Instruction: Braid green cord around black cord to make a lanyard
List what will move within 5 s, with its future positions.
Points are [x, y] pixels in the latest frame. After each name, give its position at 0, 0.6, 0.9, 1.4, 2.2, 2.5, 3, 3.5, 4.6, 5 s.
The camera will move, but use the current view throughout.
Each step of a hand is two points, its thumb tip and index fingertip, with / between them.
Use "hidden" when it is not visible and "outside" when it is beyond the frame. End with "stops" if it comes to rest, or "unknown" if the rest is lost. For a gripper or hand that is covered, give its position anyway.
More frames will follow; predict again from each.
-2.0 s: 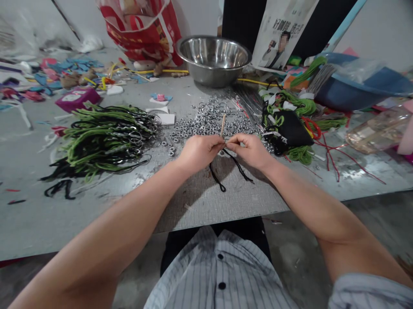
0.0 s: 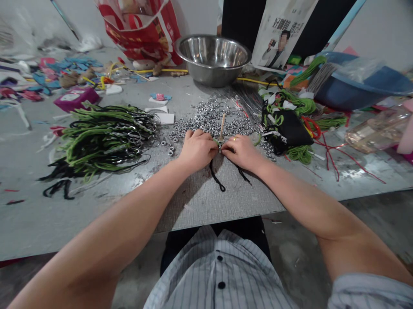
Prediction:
green cord: [220, 147] [222, 145] [225, 146] [227, 147] [228, 148] [229, 148] [230, 143] [229, 144] [229, 143] [223, 145]
left hand: [215, 148]/[215, 153] [217, 153]/[217, 151] [217, 153]/[218, 151] [217, 153]/[217, 151] [218, 153]/[217, 152] [219, 153]/[218, 151] [228, 150]/[224, 147] [220, 148]/[221, 151] stops
right hand: [222, 151]/[221, 154] [226, 151]/[226, 154] [234, 146]/[234, 147] [248, 148]/[249, 151] [252, 143]/[248, 144] [253, 142]/[253, 146] [236, 129]/[240, 132] [236, 127]/[240, 132] [283, 102]/[251, 106] [223, 148]/[216, 143]

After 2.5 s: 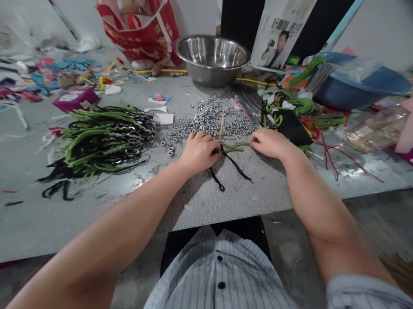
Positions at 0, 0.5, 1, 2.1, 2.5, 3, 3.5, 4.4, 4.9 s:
left hand: [218, 153]/[218, 151] [228, 150]/[224, 147] [220, 148]/[221, 151] [217, 145]/[219, 148] [219, 145]/[218, 150] [222, 141]/[217, 151] [220, 145]/[219, 149] [214, 153]/[214, 154] [215, 151]/[215, 156]
right hand: [253, 142]/[253, 146] [235, 129]/[240, 132] [236, 127]/[240, 132] [283, 102]/[250, 106] [223, 148]/[216, 143] [224, 144]/[220, 146] [224, 147]/[223, 149] [224, 152]/[224, 155] [223, 152]/[221, 155]

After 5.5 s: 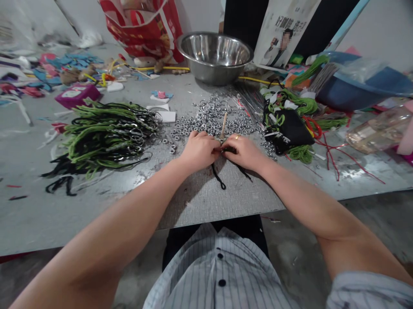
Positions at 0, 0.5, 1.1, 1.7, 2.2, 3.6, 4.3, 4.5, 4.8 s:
black cord: [222, 160] [223, 157] [223, 157] [223, 157] [223, 157] [227, 158] stops
left hand: [214, 152]/[215, 155] [202, 151]/[205, 154] [203, 151]/[205, 154] [204, 151]/[206, 154] [194, 152]/[195, 156] [220, 155]/[220, 151] stops
right hand: [224, 153]/[221, 152] [232, 145]/[226, 141] [237, 157]/[236, 159] [230, 151]/[227, 151] [243, 151]/[243, 154] [233, 150]/[230, 149] [238, 161]/[234, 162] [243, 179]/[247, 186] [241, 172]/[247, 173]

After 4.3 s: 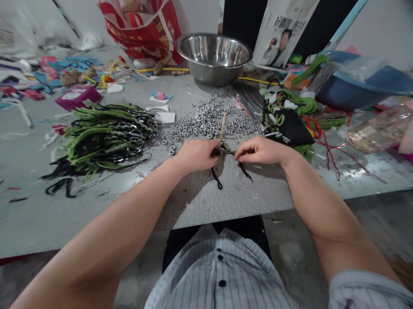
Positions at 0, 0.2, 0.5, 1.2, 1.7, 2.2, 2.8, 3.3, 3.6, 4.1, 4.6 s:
black cord: [228, 158] [230, 157] [229, 157] [220, 155] [216, 161] [216, 161] [220, 157] [223, 161] [223, 161] [216, 166] [214, 162]
left hand: [215, 157]/[217, 151] [214, 157]/[217, 150] [216, 156]/[217, 151] [219, 155]/[217, 150] [219, 153]/[217, 151] [217, 151]/[216, 150] [225, 156]/[218, 150] [230, 167]/[219, 151] [230, 174]/[221, 150] [209, 145]/[215, 146] [210, 144]/[216, 145]
right hand: [238, 162]/[233, 163] [243, 180]/[246, 186] [241, 172]/[247, 173] [227, 146]/[228, 147] [226, 152]/[221, 154] [224, 152]/[224, 155] [231, 152]/[227, 147] [232, 143]/[230, 146] [232, 141]/[229, 144] [220, 166]/[213, 166] [216, 164]/[217, 167]

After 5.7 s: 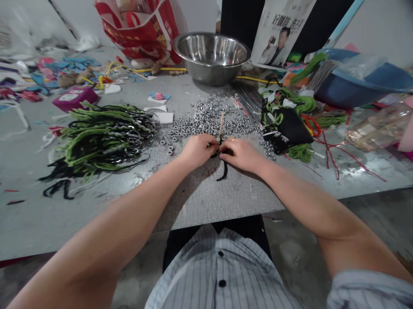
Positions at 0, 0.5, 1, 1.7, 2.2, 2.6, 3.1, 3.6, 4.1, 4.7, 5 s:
black cord: [223, 158] [224, 161] [225, 163] [226, 163] [226, 159] [226, 158] [224, 159] [225, 157] [227, 160] [231, 163] [230, 163]
left hand: [213, 148]/[217, 150] [217, 156]/[218, 154] [215, 151]/[217, 155] [215, 152]/[217, 155] [219, 155]/[218, 148] [217, 155]/[214, 149] [223, 169]/[209, 138] [216, 171]/[199, 137] [217, 150]/[222, 148] [226, 176]/[229, 164] [220, 175]/[224, 171]
right hand: [220, 155]/[219, 154] [224, 155]/[221, 154] [222, 158]/[220, 160] [223, 160]/[218, 163] [225, 156]/[227, 158] [225, 158]/[225, 147] [225, 161]/[232, 139] [234, 158]/[248, 145] [229, 149]/[228, 151] [231, 162]/[228, 162] [233, 164]/[241, 172]

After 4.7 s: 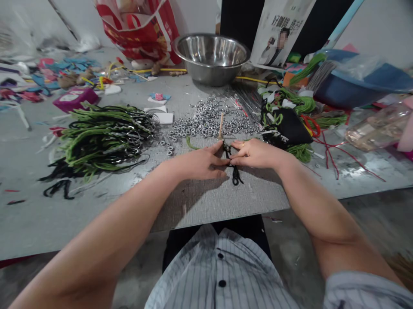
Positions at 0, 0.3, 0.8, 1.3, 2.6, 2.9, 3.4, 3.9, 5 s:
left hand: [225, 176]/[229, 164] [220, 175]/[224, 171] [217, 149]/[218, 148] [209, 149]/[212, 152] [215, 158]/[212, 162] [213, 161]/[210, 165] [216, 149]/[213, 148] [218, 154]/[214, 152] [216, 154]/[214, 156]
right hand: [231, 162]/[228, 162] [232, 165]/[240, 172] [231, 146]/[226, 144] [233, 146]/[232, 150] [233, 157]/[237, 159] [234, 159]/[238, 162] [226, 149]/[225, 146] [227, 152]/[226, 153] [227, 155]/[230, 157]

